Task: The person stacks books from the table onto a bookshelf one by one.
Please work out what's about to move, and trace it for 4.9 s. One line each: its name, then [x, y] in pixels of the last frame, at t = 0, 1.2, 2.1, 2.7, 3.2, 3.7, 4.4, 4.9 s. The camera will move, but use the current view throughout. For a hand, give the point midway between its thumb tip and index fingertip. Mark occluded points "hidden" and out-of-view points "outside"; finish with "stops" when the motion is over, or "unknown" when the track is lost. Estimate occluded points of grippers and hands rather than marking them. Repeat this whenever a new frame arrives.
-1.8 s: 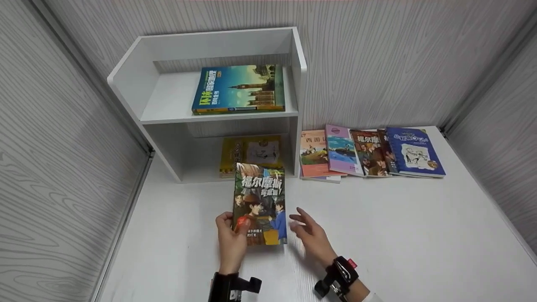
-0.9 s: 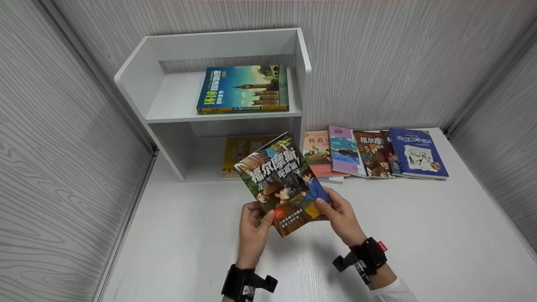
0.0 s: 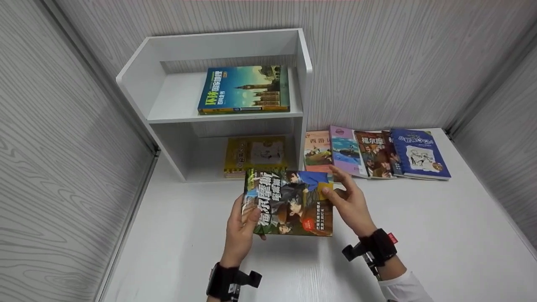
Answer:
green Sherlock Holmes book: [288, 202] [273, 187] [248, 124] [245, 105] [247, 102] [245, 98] [244, 90] [245, 88]
left hand: [250, 195] [237, 193] [211, 130] [212, 107] [220, 108] [217, 103] [215, 99] [213, 98]
right hand: [322, 174] [303, 189] [284, 127] [275, 107] [279, 109] [277, 106] [279, 100] [279, 99]

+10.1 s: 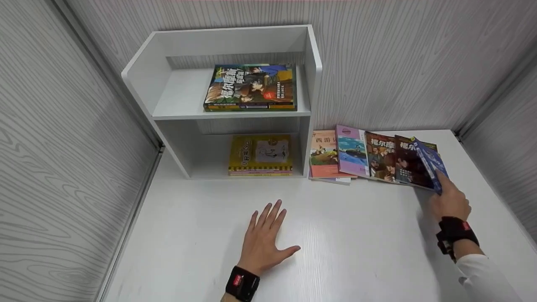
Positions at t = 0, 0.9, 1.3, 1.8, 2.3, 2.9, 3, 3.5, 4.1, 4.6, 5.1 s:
blue Diary of a Wimpy Kid book: [432, 167] [366, 194] [324, 212] [301, 225] [290, 221] [282, 218] [281, 218] [279, 214] [264, 190] [259, 173] [261, 166]
left hand: [289, 223] [270, 209] [272, 204] [261, 209] [252, 213] [243, 214] [241, 214] [247, 213] [239, 195] [236, 177] [235, 173]
right hand: [435, 178] [381, 202] [341, 220] [319, 232] [312, 229] [315, 217] [314, 219] [306, 218] [291, 194] [285, 176] [283, 170]

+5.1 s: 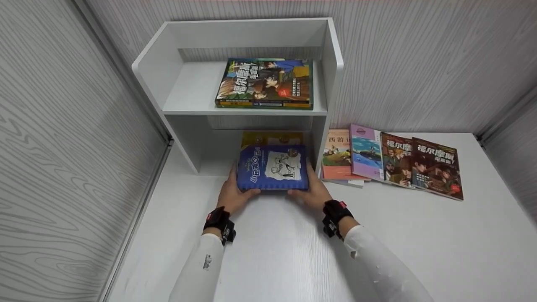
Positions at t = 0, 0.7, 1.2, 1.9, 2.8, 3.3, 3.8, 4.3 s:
blue Diary of a Wimpy Kid book: [273, 167] [270, 157] [271, 152] [271, 149] stops
left hand: [244, 171] [237, 165] [238, 163] stops

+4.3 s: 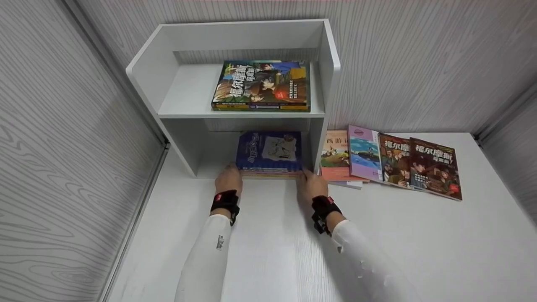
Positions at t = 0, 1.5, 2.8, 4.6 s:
left hand: [232, 164] [263, 200] [299, 255] [294, 251]
right hand: [296, 168] [389, 186] [438, 181] unknown

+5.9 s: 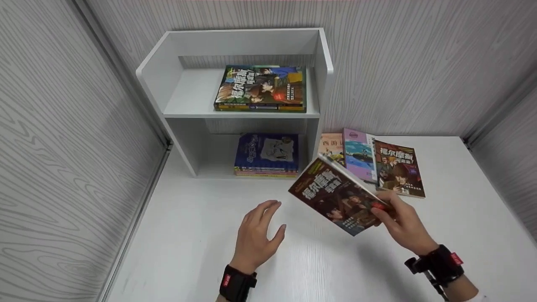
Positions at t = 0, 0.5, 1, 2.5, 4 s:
dark red Sherlock Holmes book: [340, 195] [308, 213] [300, 210] [286, 174] [259, 90]
left hand: [279, 210] [270, 199] [260, 201] [242, 174] [224, 94]
right hand: [368, 200] [338, 212] [344, 196] [319, 189] [286, 95]

